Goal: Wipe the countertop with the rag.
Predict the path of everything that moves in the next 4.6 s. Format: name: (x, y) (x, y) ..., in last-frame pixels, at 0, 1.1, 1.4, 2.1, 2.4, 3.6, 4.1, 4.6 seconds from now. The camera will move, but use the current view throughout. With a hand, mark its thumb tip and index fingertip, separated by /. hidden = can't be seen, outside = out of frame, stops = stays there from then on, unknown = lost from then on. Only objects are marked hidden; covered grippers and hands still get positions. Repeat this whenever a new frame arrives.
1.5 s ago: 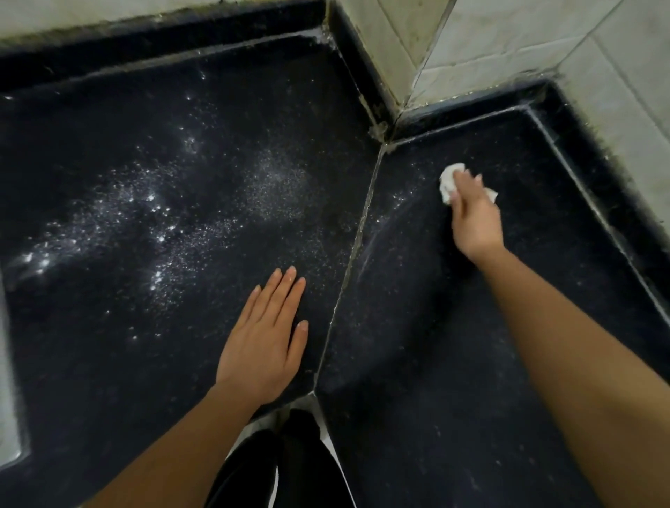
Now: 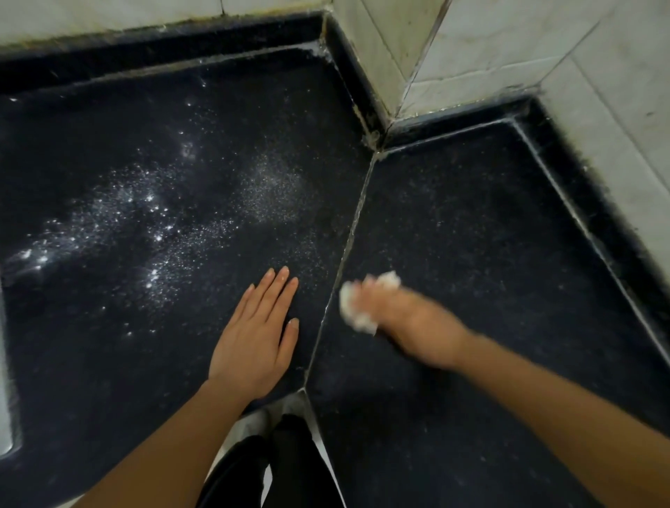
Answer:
white rag: (365, 302) (478, 257) (408, 362) (305, 297) (220, 356) (325, 176) (250, 256) (208, 261)
left hand: (296, 317)/(291, 277) (295, 322)/(290, 278) (305, 325)/(290, 276) (66, 359)/(16, 321) (62, 354)/(24, 320) (67, 352)/(18, 316) (51, 354)/(13, 315) (51, 344)/(16, 311)
right hand: (381, 316)/(355, 293) (478, 275)/(480, 244) (408, 383)/(405, 342) (301, 318)/(299, 281) (245, 373)/(205, 350) (321, 190)/(323, 163) (269, 270)/(237, 249) (223, 283)/(190, 244)

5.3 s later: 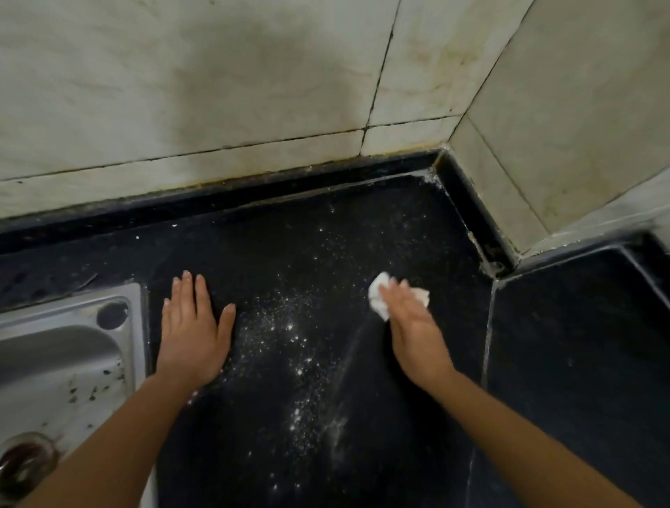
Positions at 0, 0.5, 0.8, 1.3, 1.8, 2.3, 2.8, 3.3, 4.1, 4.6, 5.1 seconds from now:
white rag: (392, 296) (453, 243) (358, 313) (431, 214) (429, 221) (328, 267) (285, 230) (443, 222) (405, 256) (337, 387) (323, 426)
left hand: (229, 303)/(196, 274) (229, 301)/(196, 271) (230, 301)/(195, 271) (230, 301)/(195, 271) (229, 300)/(195, 270) (229, 301)/(196, 270) (229, 300)/(196, 271) (230, 301)/(197, 270) (230, 303)/(197, 273) (197, 474)/(160, 431) (191, 497)/(147, 457)
right hand: (399, 314)/(387, 284) (450, 259)/(451, 233) (369, 331)/(348, 304) (426, 227)/(424, 206) (432, 234)/(425, 214) (344, 279)/(319, 263) (288, 249)/(275, 218) (438, 240)/(442, 212) (405, 276)/(401, 241) (357, 409)/(324, 384) (336, 449)/(307, 415)

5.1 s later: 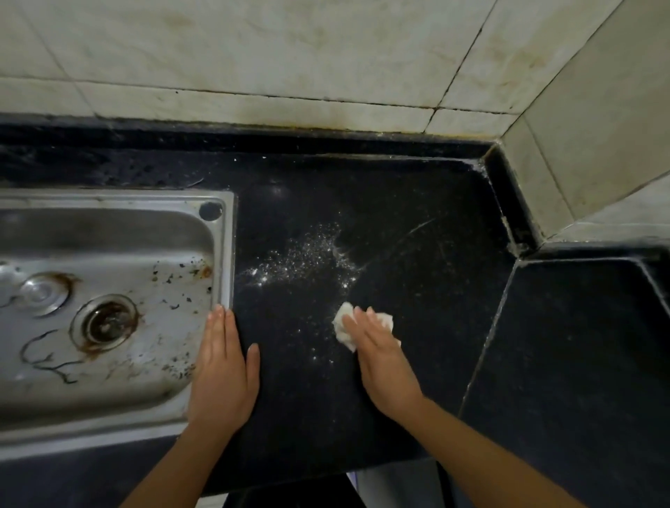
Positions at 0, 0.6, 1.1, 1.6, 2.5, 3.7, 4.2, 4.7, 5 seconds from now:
white rag: (357, 327) (444, 218) (389, 276) (334, 299) (330, 307) (287, 171) (279, 255) (255, 300) (264, 270)
left hand: (255, 345)/(227, 310) (256, 341)/(228, 308) (255, 341)/(226, 310) (254, 341)/(225, 311) (253, 341)/(226, 311) (254, 342)/(226, 309) (252, 342)/(224, 309) (241, 338)/(221, 311) (236, 337)/(221, 308)
right hand: (363, 347)/(347, 315) (443, 232)/(443, 210) (403, 287)/(383, 269) (344, 316)/(323, 293) (347, 319)/(319, 303) (292, 183)/(281, 162) (298, 264)/(273, 252) (275, 317)/(242, 295) (289, 277)/(254, 266)

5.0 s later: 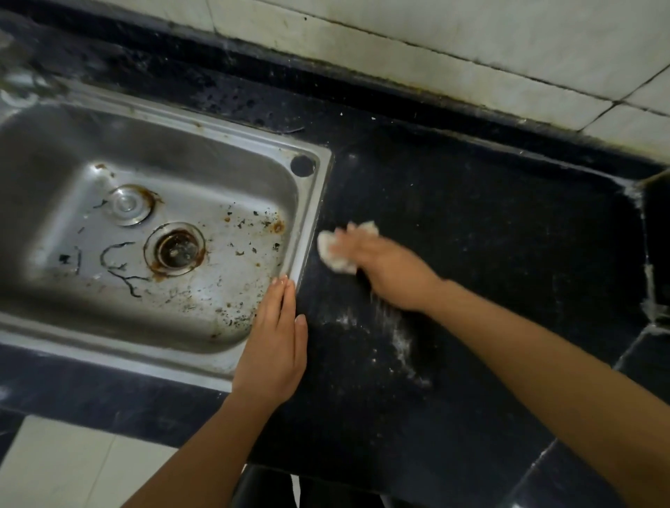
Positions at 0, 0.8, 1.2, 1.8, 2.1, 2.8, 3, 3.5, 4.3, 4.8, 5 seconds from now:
white rag: (343, 247) (421, 223) (344, 307) (361, 261) (317, 359) (398, 367) (334, 429) (391, 317) (392, 408) (577, 480) (550, 462)
left hand: (303, 315)/(291, 276) (306, 316)/(293, 276) (303, 332)/(292, 283) (282, 391)/(271, 333) (284, 385)/(271, 331) (293, 385)/(274, 327) stops
right hand: (368, 263)/(335, 240) (431, 243)/(412, 213) (357, 329)/(333, 297) (368, 282)/(356, 238) (341, 379)/(304, 355) (400, 397)/(385, 355) (349, 458)/(314, 423) (400, 345)/(387, 308) (386, 453)/(381, 394) outside/(581, 461) (524, 483)/(563, 444)

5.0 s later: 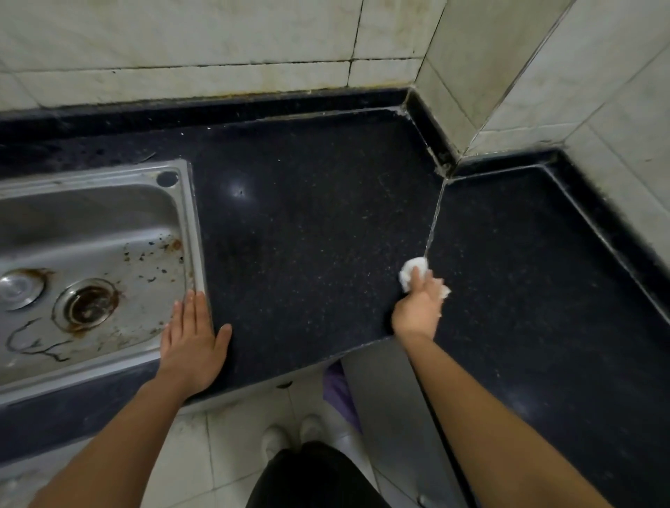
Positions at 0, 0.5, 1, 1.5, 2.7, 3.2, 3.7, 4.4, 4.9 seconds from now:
white rag: (420, 279) (346, 288) (285, 240) (233, 172) (169, 139) (202, 193) (211, 206) (311, 260) (212, 357)
left hand: (227, 320)/(196, 290) (223, 320)/(192, 291) (213, 280)/(190, 262) (202, 264)/(187, 242) (200, 267)/(186, 244) (201, 267)/(187, 244) (194, 271)/(181, 252) (179, 354)/(157, 323) (103, 393)/(104, 349)
right hand: (413, 300)/(422, 264) (370, 306)/(338, 281) (305, 254)/(278, 233) (247, 185)/(225, 166) (179, 151)/(166, 136) (227, 201)/(194, 192) (230, 221)/(203, 203) (323, 285)/(305, 248) (221, 387)/(205, 336)

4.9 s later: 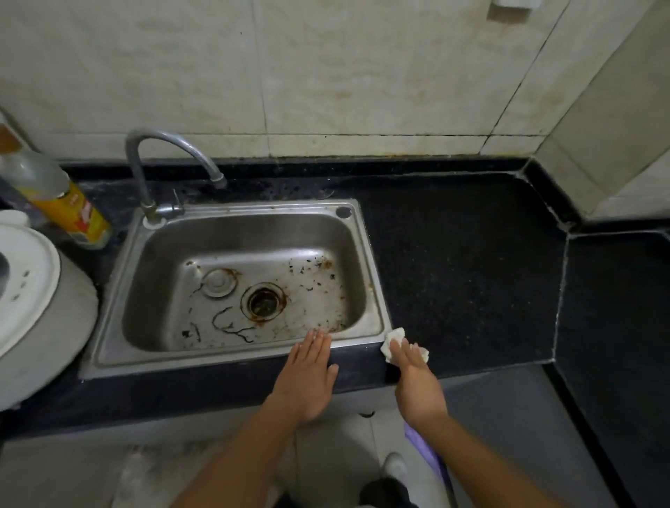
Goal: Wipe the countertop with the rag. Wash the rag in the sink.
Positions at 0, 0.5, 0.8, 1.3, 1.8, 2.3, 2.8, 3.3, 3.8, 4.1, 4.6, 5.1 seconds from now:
white rag: (401, 349) (308, 288) (291, 257) (251, 229) (238, 219) (234, 224) (236, 226) (237, 232) (234, 230) (231, 230) (235, 235) (232, 226)
left hand: (335, 359)/(328, 328) (252, 333)/(244, 311) (236, 293)/(231, 284) (190, 215)/(183, 215) (175, 188)/(185, 204) (178, 198)/(186, 208) (178, 201)/(188, 211) (222, 214)/(227, 223) (211, 212)/(220, 221) (221, 214)/(230, 223) (221, 202)/(240, 220) (226, 207)/(236, 213)
right hand: (408, 374)/(396, 331) (311, 292)/(301, 270) (298, 252)/(283, 251) (239, 225)/(241, 219) (228, 215)/(228, 207) (222, 214)/(225, 215) (227, 215)/(224, 218) (239, 215)/(231, 227) (248, 216)/(242, 225) (230, 208)/(232, 228) (239, 215)/(233, 219) (236, 203)/(229, 218)

